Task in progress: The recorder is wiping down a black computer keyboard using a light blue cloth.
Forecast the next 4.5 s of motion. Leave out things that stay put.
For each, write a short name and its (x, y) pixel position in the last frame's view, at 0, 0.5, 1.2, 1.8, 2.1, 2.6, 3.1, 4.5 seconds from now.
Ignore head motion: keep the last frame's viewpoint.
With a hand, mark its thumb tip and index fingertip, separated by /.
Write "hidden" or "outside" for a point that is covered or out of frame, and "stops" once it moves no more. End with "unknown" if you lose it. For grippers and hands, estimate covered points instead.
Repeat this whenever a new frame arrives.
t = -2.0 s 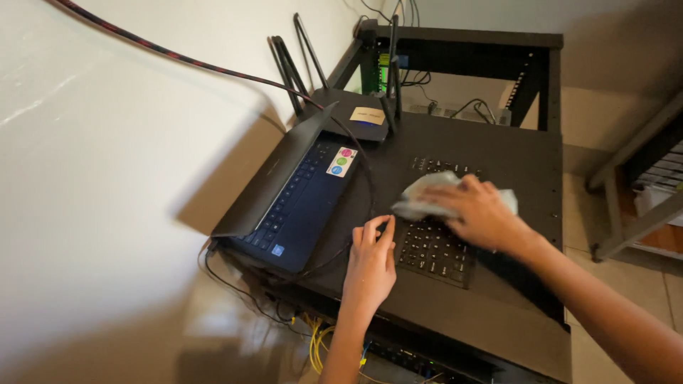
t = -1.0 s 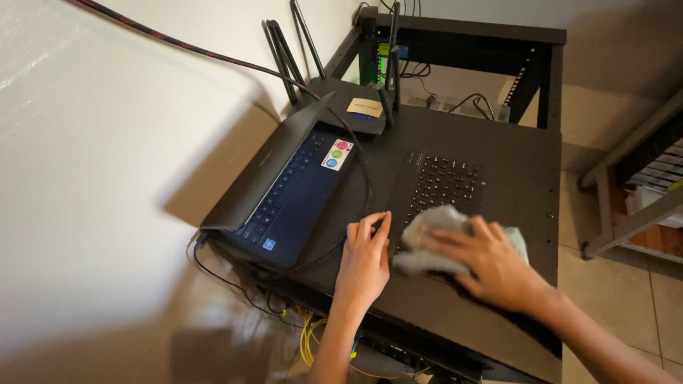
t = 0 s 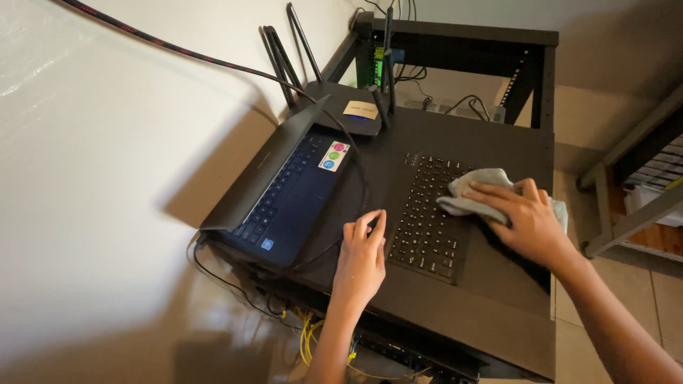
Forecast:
light blue cloth: (495, 197) (483, 206) (455, 166) (488, 165) (477, 217) (490, 182) (500, 159) (457, 182)
left hand: (383, 244)/(385, 214) (382, 246)/(385, 212) (387, 243)/(385, 212) (392, 236)/(388, 202) (387, 230)/(379, 196) (398, 234)/(397, 234) (394, 230)/(393, 226) (384, 231)/(378, 214)
right hand: (488, 221)/(469, 194) (484, 239)/(457, 218) (443, 184)/(429, 158) (478, 184)/(464, 157) (488, 242)/(450, 220) (497, 209)/(467, 183) (497, 184)/(479, 161) (464, 206)/(440, 183)

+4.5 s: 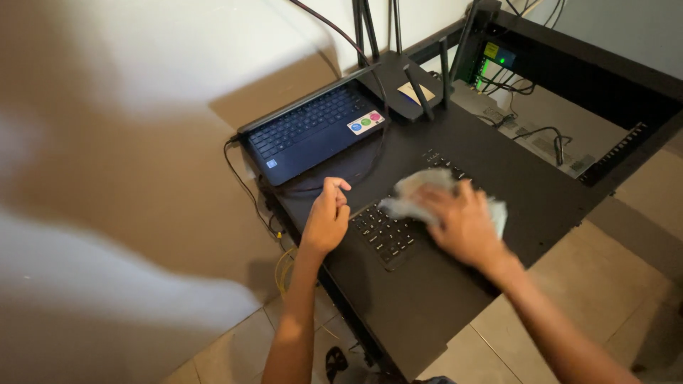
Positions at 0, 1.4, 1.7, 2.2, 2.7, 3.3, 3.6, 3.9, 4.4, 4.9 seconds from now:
light blue cloth: (440, 199) (413, 235) (470, 186) (433, 197) (409, 200) (412, 232) (466, 194) (411, 234) (418, 188) (460, 165)
left hand: (344, 206)/(344, 188) (346, 208)/(343, 191) (340, 213)/(342, 189) (340, 211)/(340, 189) (345, 206)/(349, 184) (348, 204)/(355, 188) stops
right hand: (435, 224)/(423, 192) (409, 267)/(381, 234) (460, 216)/(441, 188) (430, 227)/(405, 199) (403, 226)/(380, 199) (405, 264)/(381, 231) (451, 216)/(440, 186) (401, 266)/(378, 232) (399, 212)/(397, 189) (438, 175)/(437, 154)

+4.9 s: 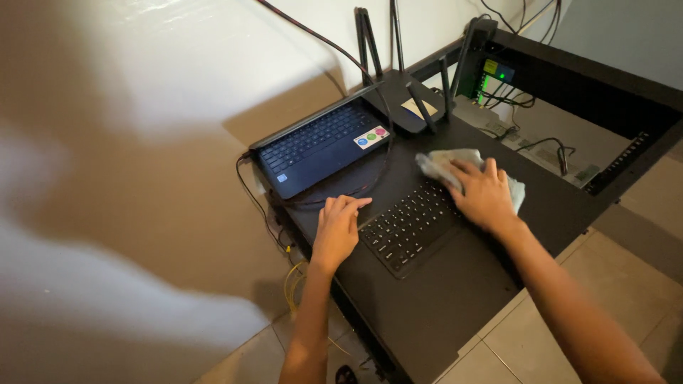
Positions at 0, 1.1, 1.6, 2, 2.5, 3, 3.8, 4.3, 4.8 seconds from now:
light blue cloth: (467, 175) (437, 234) (418, 254) (455, 193) (451, 175) (417, 210) (454, 189) (467, 192) (423, 186)
right hand: (446, 186)/(444, 165) (437, 263)/(406, 236) (411, 288)/(385, 257) (439, 215)/(428, 185) (434, 191)/(427, 166) (412, 241)/(388, 212) (442, 214)/(429, 191) (444, 208)/(443, 181) (414, 209)/(395, 183)

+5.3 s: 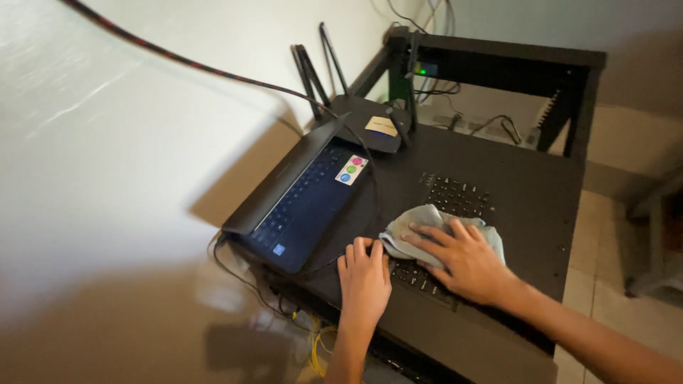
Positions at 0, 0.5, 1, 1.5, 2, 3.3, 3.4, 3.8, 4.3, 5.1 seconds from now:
light blue cloth: (437, 236) (477, 204) (487, 213) (459, 243) (484, 196) (464, 232) (475, 222) (486, 216) (496, 190) (441, 229)
left hand: (384, 258)/(379, 245) (389, 233)/(399, 206) (418, 205)/(426, 185) (412, 203)/(424, 183) (412, 204)/(424, 186) (416, 202)/(428, 185) (416, 200)/(425, 185) (438, 276)/(421, 246) (463, 292)/(427, 256) (419, 284)/(398, 259)
right hand: (427, 265)/(407, 231) (458, 224)/(455, 195) (475, 237)/(462, 206) (449, 273)/(425, 245) (466, 215)/(460, 188) (451, 249)/(443, 234) (463, 237)/(457, 222) (459, 242)/(452, 206) (480, 219)/(464, 198) (443, 260)/(419, 236)

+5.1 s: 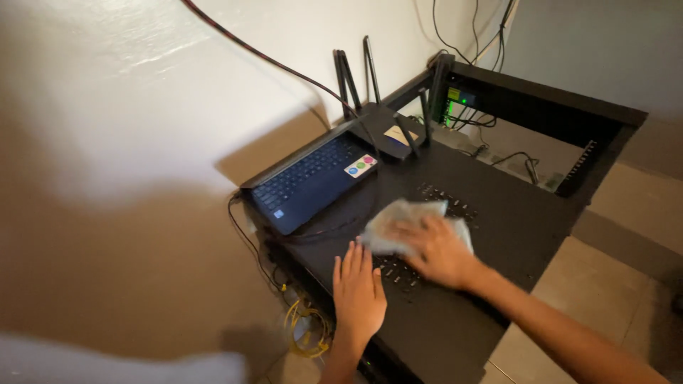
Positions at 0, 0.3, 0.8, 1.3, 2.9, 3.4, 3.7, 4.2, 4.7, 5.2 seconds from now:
light blue cloth: (412, 229) (442, 209) (416, 230) (438, 228) (457, 204) (460, 205) (464, 204) (452, 218) (444, 221) (454, 221)
left hand: (376, 269)/(364, 243) (365, 266)/(362, 239) (354, 268)/(356, 242) (351, 274)/(352, 243) unknown
right hand: (406, 257)/(391, 230) (432, 231)/(423, 206) (403, 254)/(396, 225) (421, 249)/(420, 220) (440, 222)/(437, 201) (445, 224)/(441, 201) (449, 226)/(444, 201) (440, 242)/(430, 215) (432, 247)/(425, 218) (440, 243)/(439, 217)

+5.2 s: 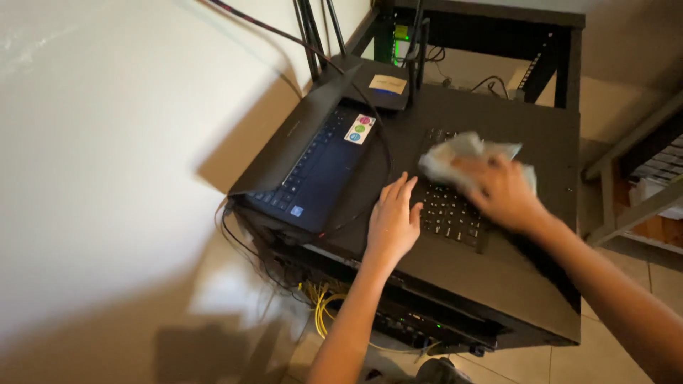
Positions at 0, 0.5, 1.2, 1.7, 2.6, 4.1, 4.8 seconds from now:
light blue cloth: (475, 164) (487, 142) (480, 139) (482, 124) (465, 191) (483, 151) (482, 140)
right hand: (467, 190)/(456, 164) (471, 164)/(464, 137) (469, 165)/(455, 141) (474, 155)/(455, 135) (472, 218)/(449, 199) (487, 180)/(461, 167) (481, 172)/(458, 159)

